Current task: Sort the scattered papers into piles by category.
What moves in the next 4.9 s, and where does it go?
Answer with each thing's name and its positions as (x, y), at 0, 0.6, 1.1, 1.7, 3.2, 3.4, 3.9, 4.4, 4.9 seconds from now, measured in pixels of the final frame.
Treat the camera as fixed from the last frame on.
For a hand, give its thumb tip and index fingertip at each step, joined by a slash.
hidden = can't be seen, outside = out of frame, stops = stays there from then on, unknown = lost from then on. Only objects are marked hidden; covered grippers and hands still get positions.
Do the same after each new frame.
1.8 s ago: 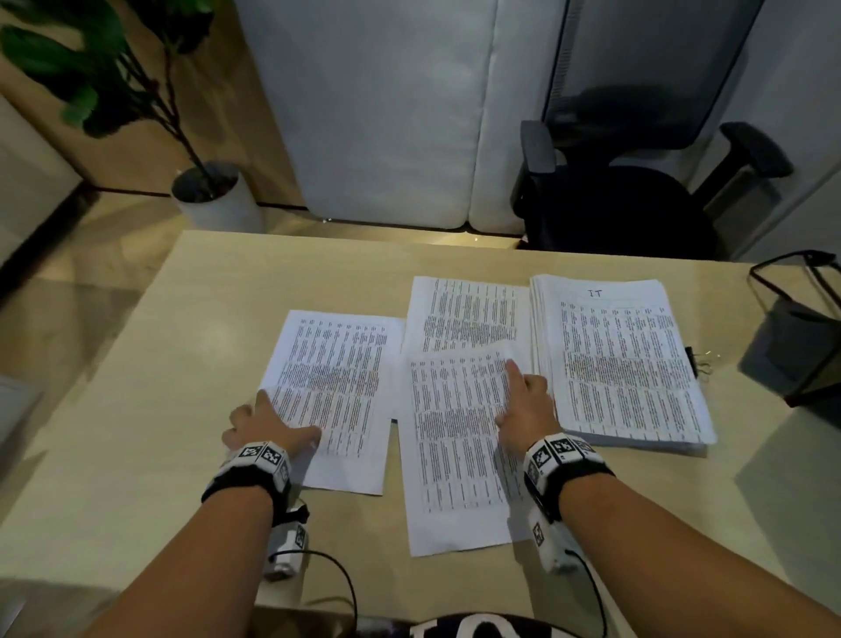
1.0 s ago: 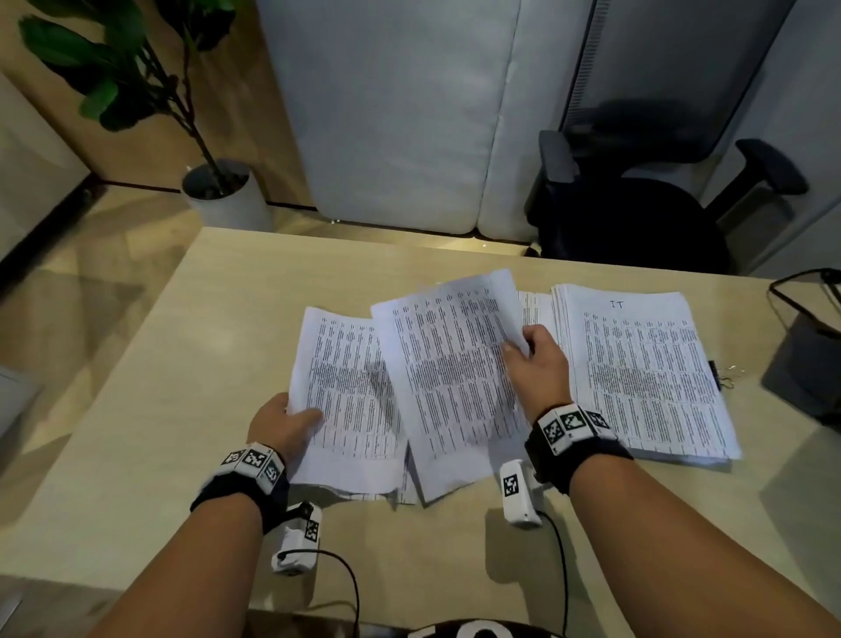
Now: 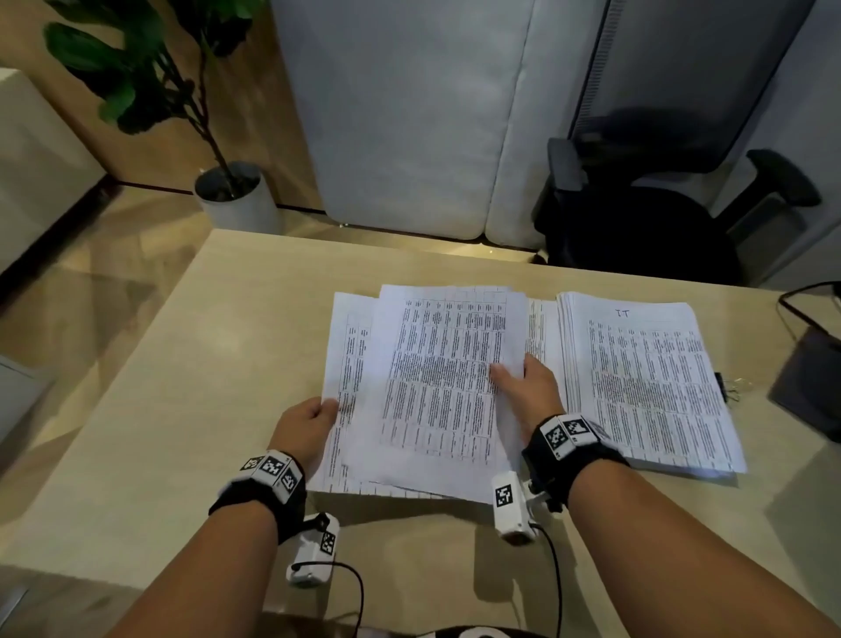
printed paper sheets: (344, 392) (369, 411) (358, 413) (376, 431) (317, 417) (320, 416) (406, 427) (361, 413) (354, 409)
printed paper sheets: (436, 389) (368, 390) (358, 392) (378, 414) hidden hidden hidden hidden hidden
single printed sheet: (544, 332) (506, 355) (502, 367) (479, 375) (329, 404) (332, 404) hidden hidden hidden
sheet headed Task List: hidden hidden hidden (545, 375) (489, 375) (496, 371) (411, 412) (449, 410) (497, 407)
left hand: (333, 396)/(333, 423) (323, 436)/(315, 423) (302, 431)/(271, 384) (325, 445)/(339, 423) (252, 454)/(270, 418) (255, 455)/(278, 421) (373, 423)/(358, 444) (356, 425)/(351, 430) (313, 426)/(309, 412)
right hand: (492, 362)/(497, 363) (483, 437)/(499, 386) (482, 423)/(493, 393) (475, 409)/(481, 416) (486, 444)/(471, 384) (498, 430)/(478, 372) (451, 434)/(446, 416) (521, 410)/(524, 421) (572, 420)/(565, 422)

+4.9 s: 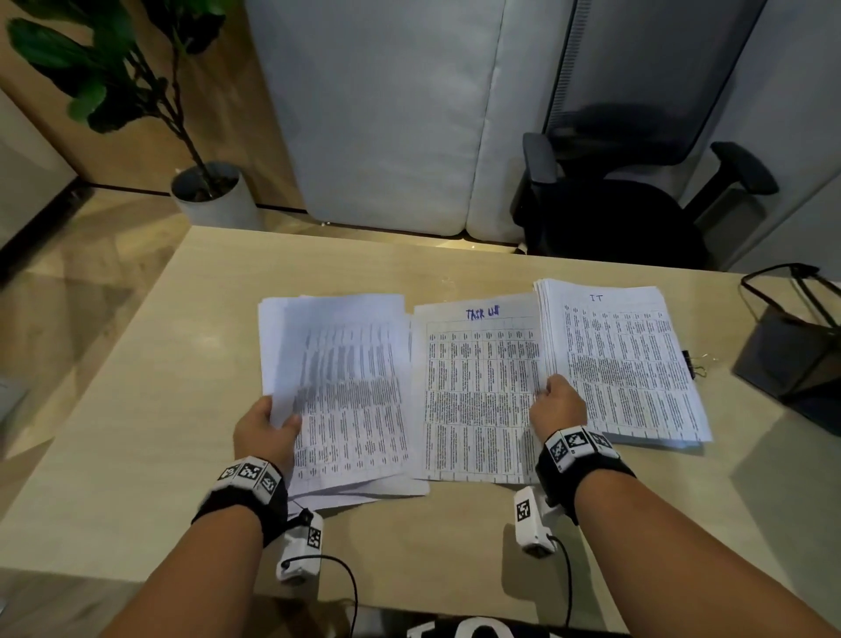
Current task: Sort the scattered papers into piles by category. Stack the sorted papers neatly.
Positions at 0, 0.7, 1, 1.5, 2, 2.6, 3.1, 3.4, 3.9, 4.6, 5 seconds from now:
printed paper sheets: (339, 397) (416, 419) (438, 355) (499, 335) (581, 337) (625, 360) (604, 360) (563, 366) (484, 381) (483, 285) (491, 293)
left hand: (298, 415)/(294, 401) (354, 431)/(351, 381) (391, 389)/(380, 348) (437, 350)/(425, 315) (514, 346)/(506, 322) (571, 369)/(554, 347) (550, 376)/(538, 359) (510, 379)/(497, 366) (427, 393)/(428, 392) (428, 294)/(407, 252) (437, 280)/(419, 244)
right hand: (550, 399)/(543, 401) (482, 398)/(487, 400) (500, 374)/(495, 355) (553, 354)/(572, 319) (651, 358)/(643, 332) (695, 391)/(717, 366) (664, 411)/(665, 393) (616, 396)/(622, 397) (532, 391)/(537, 385) (535, 311)/(563, 268) (542, 297)/(574, 259)

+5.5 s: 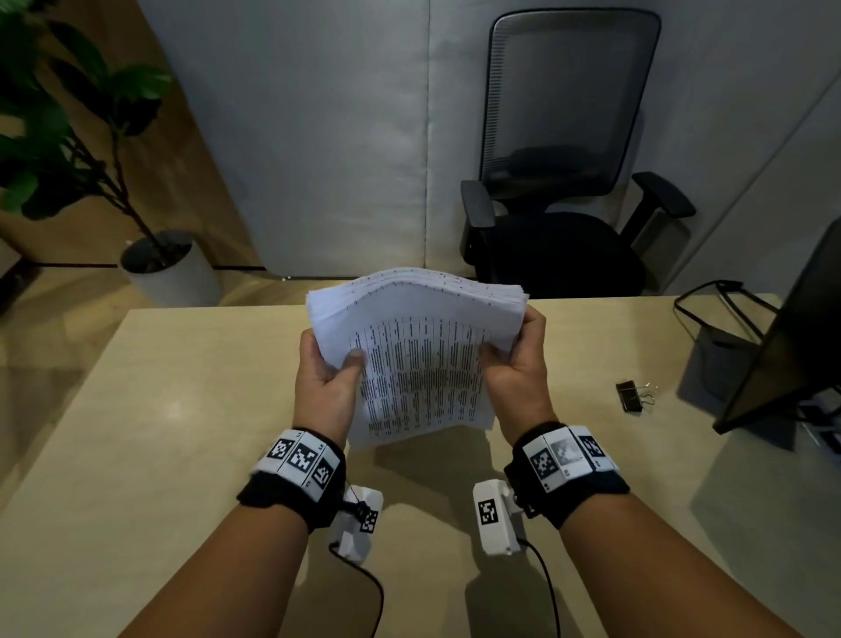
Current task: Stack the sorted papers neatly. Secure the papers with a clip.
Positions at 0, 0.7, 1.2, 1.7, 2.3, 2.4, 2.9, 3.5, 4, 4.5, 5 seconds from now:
printed paper sheets: (418, 360) (425, 361) (423, 366) (475, 457) (492, 456) (504, 453) stops
black binder clip: (629, 396) (629, 396) (629, 396) (629, 396) (629, 396) (629, 396) (629, 396) (590, 392) (558, 389) (551, 383) (487, 356)
left hand: (362, 353)/(348, 332) (378, 349)/(353, 329) (382, 376)/(360, 352) (429, 434)/(410, 422) (440, 440)/(421, 430) (443, 430)/(418, 410) (459, 385)/(454, 370) (450, 386)/(449, 373) (450, 386)/(449, 373) (450, 386)/(450, 373) (414, 393)/(420, 381)
right hand: (483, 351)/(502, 313) (480, 360)/(499, 325) (475, 377)/(488, 352) (526, 438)/(529, 422) (507, 424)/(492, 398) (503, 436)/(490, 406) (502, 440)/(491, 402) (610, 402)/(617, 373) (580, 382)/(585, 368) (564, 369)/(566, 379) (496, 339)/(503, 352)

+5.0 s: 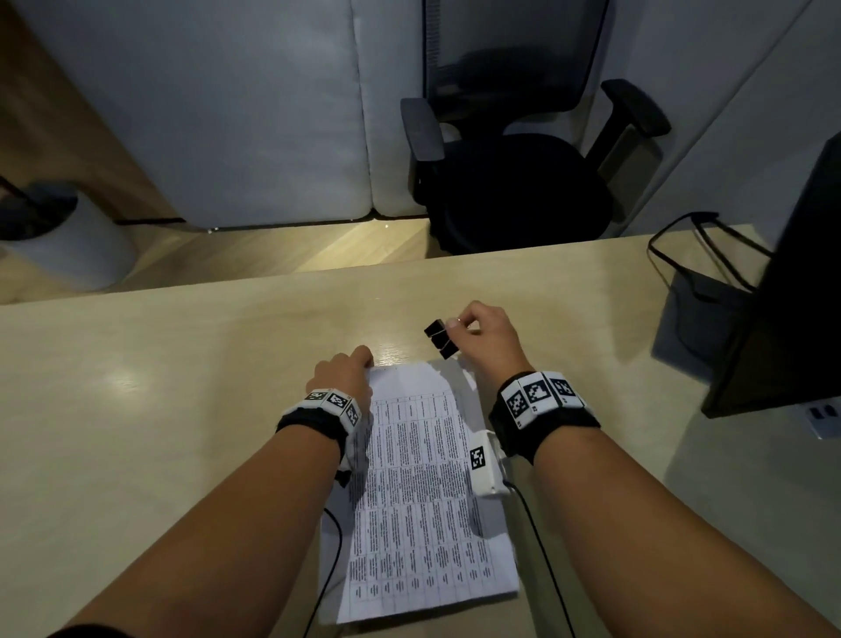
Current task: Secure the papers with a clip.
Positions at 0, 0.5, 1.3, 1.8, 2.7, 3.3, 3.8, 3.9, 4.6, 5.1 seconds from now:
printed paper sheets: (420, 489) (412, 496) (410, 496) (409, 498) (412, 493) (412, 490) (411, 486) (412, 486) (409, 480) (404, 476)
black binder clip: (442, 338) (396, 363) (387, 355) (387, 364) (395, 373) stops
left hand: (360, 383)/(366, 366) (360, 389)/(361, 366) (359, 387)/(359, 372) (359, 388)/(360, 370) (359, 385)/(356, 369) (356, 385)/(355, 370) (361, 387)/(354, 374) (364, 388)/(357, 376) (336, 389)/(320, 350) (350, 496)/(336, 436)
right hand: (451, 317)/(461, 333) (394, 342)/(390, 351) (384, 335)/(368, 322) (383, 346)/(365, 343) (418, 368)/(394, 337) (405, 423)/(393, 380) (392, 384)/(382, 340) (393, 386)/(379, 339) (428, 432)/(419, 425) (464, 488)/(456, 437)

